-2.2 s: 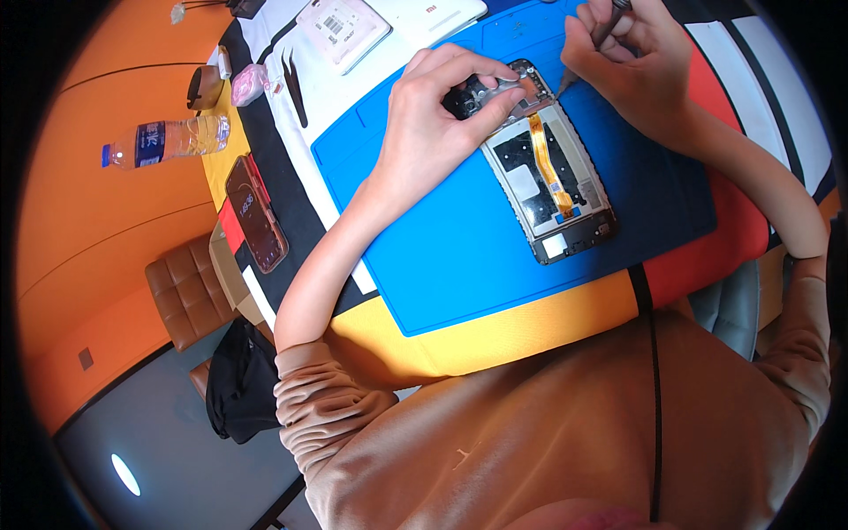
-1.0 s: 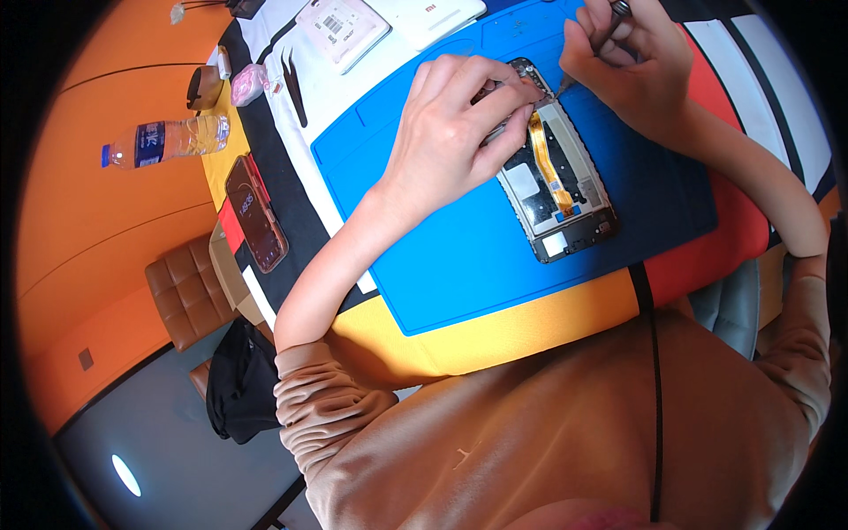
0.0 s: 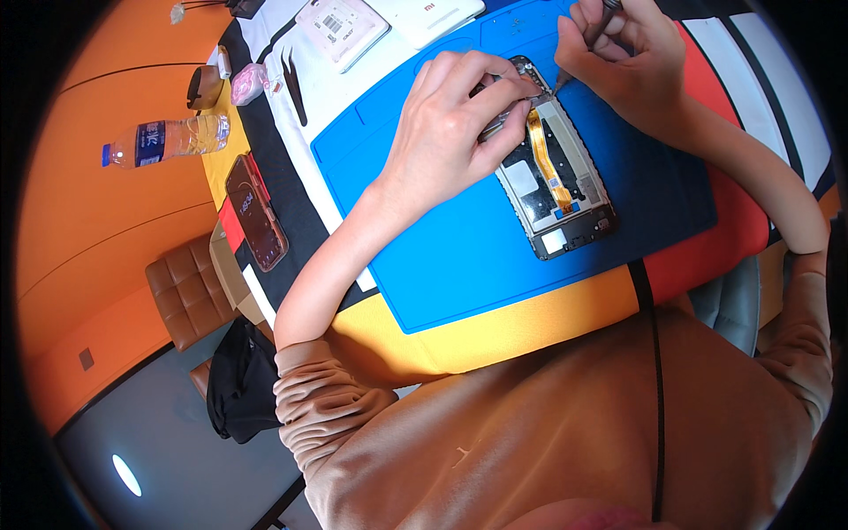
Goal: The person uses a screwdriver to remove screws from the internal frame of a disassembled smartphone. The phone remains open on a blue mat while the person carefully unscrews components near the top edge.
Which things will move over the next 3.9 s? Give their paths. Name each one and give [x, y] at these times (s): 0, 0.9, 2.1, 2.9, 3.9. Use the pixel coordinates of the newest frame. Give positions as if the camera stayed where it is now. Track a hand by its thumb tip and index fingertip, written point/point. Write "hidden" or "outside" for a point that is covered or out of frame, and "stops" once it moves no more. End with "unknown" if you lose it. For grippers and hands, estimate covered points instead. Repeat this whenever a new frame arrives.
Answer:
metal precision screwdriver: [587, 41] [571, 36] [594, 46] stops
left hand: [520, 109]/[529, 95] [523, 120]/[537, 108] [539, 116]/[542, 102] [550, 111]/[549, 95] [549, 115]/[549, 100]
right hand: [553, 41]/[582, 28] [541, 37]/[558, 23] [585, 48]/[594, 29] [583, 25]/[600, 4] [572, 32]/[588, 8]

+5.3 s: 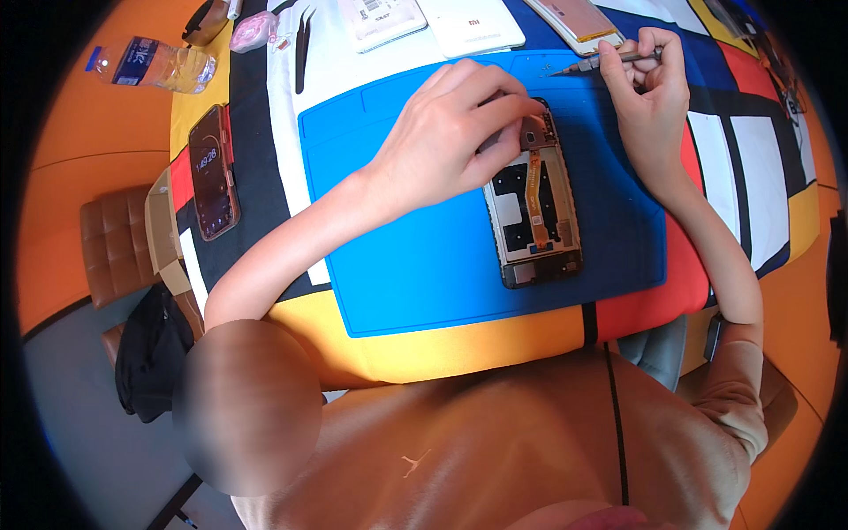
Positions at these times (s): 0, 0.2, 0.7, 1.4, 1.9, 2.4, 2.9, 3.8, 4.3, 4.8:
metal precision screwdriver: [606, 61] [604, 61] [613, 76] [606, 76] [602, 76] [603, 77] [605, 83] [588, 78] stops
left hand: [509, 127]/[532, 116] [508, 123]/[524, 111] [509, 123]/[524, 112] [505, 127]/[525, 113] [506, 126]/[526, 112] [505, 123]/[526, 112] [508, 125]/[529, 111] [522, 127]/[533, 111] [518, 147]/[532, 113] [516, 150]/[533, 112]
right hand: [604, 50]/[630, 52] [603, 50]/[628, 52] [612, 59]/[637, 57] [598, 54]/[625, 54] [595, 52]/[618, 52] [595, 54]/[613, 53] [590, 70]/[618, 62] [577, 70]/[609, 72] [578, 72]/[591, 69] [571, 68]/[608, 70]

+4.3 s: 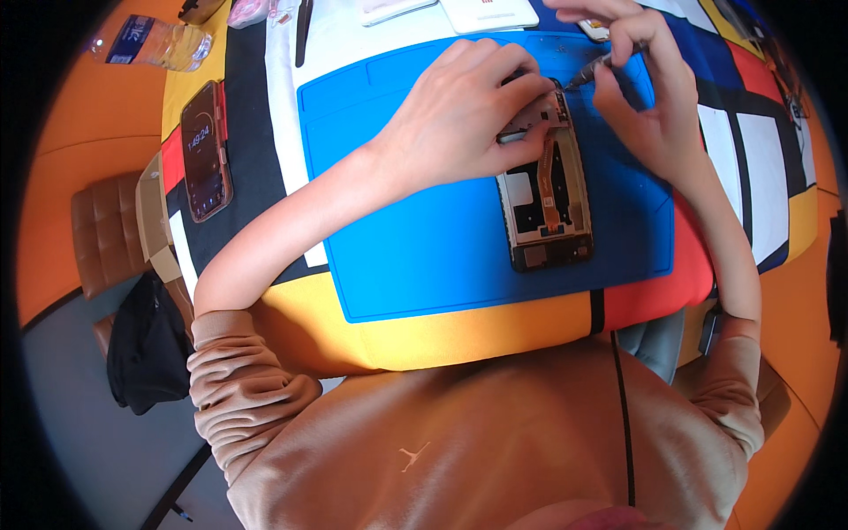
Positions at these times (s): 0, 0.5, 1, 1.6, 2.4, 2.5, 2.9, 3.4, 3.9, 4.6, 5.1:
metal precision screwdriver: [603, 65] [607, 60] [603, 61] [639, 43] [637, 43] [639, 46] [635, 71] [621, 99] [611, 72] [618, 61] [611, 56]
left hand: [527, 128]/[542, 95] [525, 132]/[544, 94] [528, 128]/[542, 96] [527, 126]/[539, 92] [526, 130]/[542, 91] [526, 123]/[541, 85] [517, 69]/[532, 59] [513, 66]/[544, 57] [480, 111]/[507, 97] [511, 141]/[525, 115] [519, 140]/[516, 127]
right hand: [595, 56]/[610, 54] [587, 51]/[626, 56] [577, 54]/[606, 57] [642, 24]/[650, 23] [637, 25]/[653, 23] [641, 29]/[653, 21] [651, 55]/[661, 37] [636, 82]/[656, 55] [612, 64]/[644, 37] [610, 54]/[641, 16] [608, 47]/[632, 10]

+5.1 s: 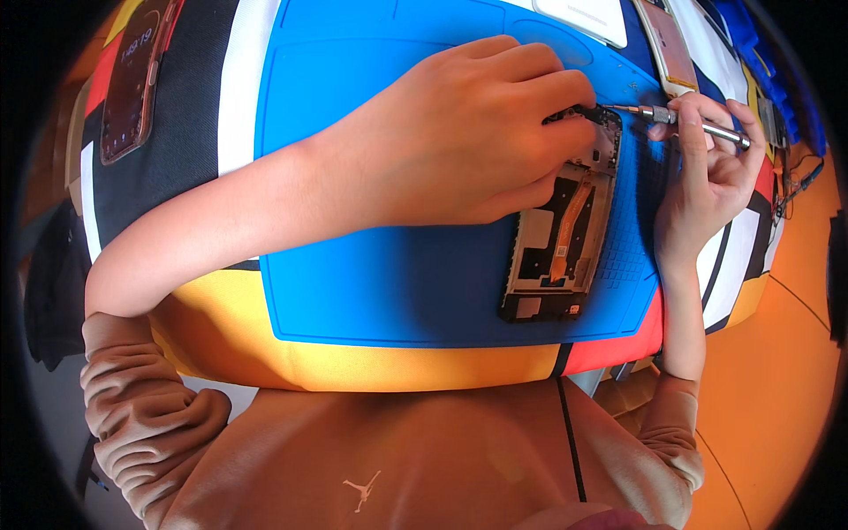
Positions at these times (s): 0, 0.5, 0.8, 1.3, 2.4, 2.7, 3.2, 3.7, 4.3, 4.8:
metal precision screwdriver: [680, 119] [680, 121] [679, 121] [679, 122] [681, 113] [684, 112] [682, 104] [679, 103] [672, 109] [692, 100]
left hand: [546, 159]/[555, 146] [545, 159]/[554, 143] [546, 159]/[554, 143] [546, 161]/[554, 144] [541, 150]/[590, 135] [539, 152]/[589, 134] [536, 147]/[588, 132] [521, 140]/[581, 100] [518, 139]/[573, 95] [516, 139]/[573, 94]
right hand: [686, 114]/[724, 95] [683, 115]/[726, 98] [682, 116]/[725, 98] [676, 113]/[723, 96] [658, 96]/[710, 97] [668, 87]/[717, 99] [665, 76]/[714, 92] [660, 89]/[702, 106] [647, 79]/[688, 110] [711, 81]/[725, 91]

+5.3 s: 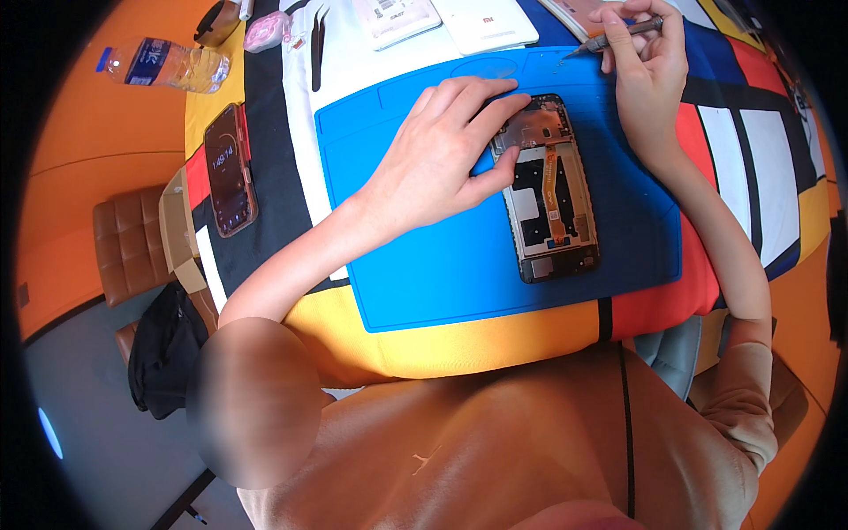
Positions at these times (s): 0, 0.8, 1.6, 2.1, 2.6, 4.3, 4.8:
metal precision screwdriver: [612, 38] [614, 49] [595, 93] [591, 91] [589, 92] [595, 109] [595, 109]
right hand: [610, 14]/[625, 8] [613, 28]/[633, 15] [580, 71]/[606, 59] [572, 72]/[593, 56] [568, 74]/[584, 59] [575, 90]/[600, 70] [577, 91]/[601, 72]

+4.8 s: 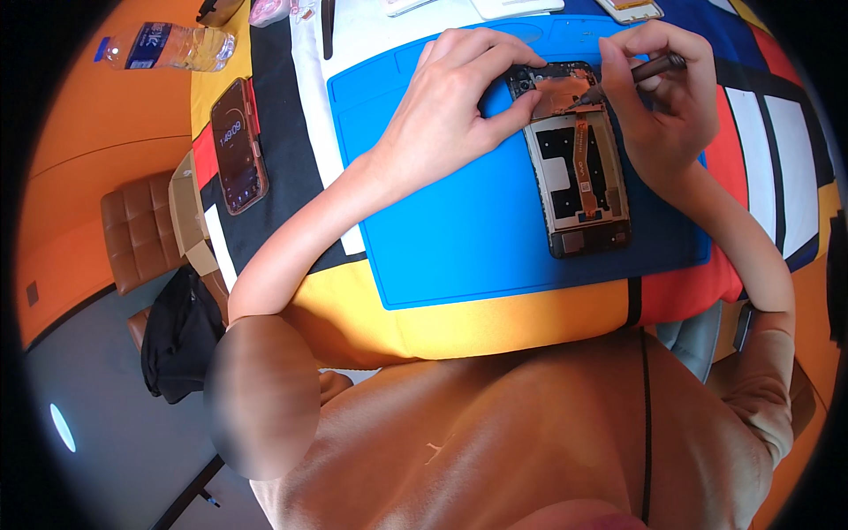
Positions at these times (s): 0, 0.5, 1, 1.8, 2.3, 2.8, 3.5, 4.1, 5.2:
metal precision screwdriver: [625, 78] [623, 83] [604, 67] [580, 79] [584, 80] [583, 69] [579, 61] [568, 72] [566, 85]
left hand: [532, 99]/[534, 66] [532, 98]/[535, 66] [530, 100]/[537, 64] [536, 96]/[540, 63] [539, 93]/[535, 61] [541, 92]/[539, 61] [540, 116]/[548, 99] [534, 125]/[557, 107] [529, 118]/[552, 104]
right hand: [607, 60]/[631, 40] [602, 66]/[627, 54] [588, 64]/[595, 47] [600, 98]/[603, 77] [611, 79]/[578, 54] [607, 85]/[597, 58] [580, 80]/[611, 57] [584, 91]/[604, 65] [587, 92]/[593, 60]

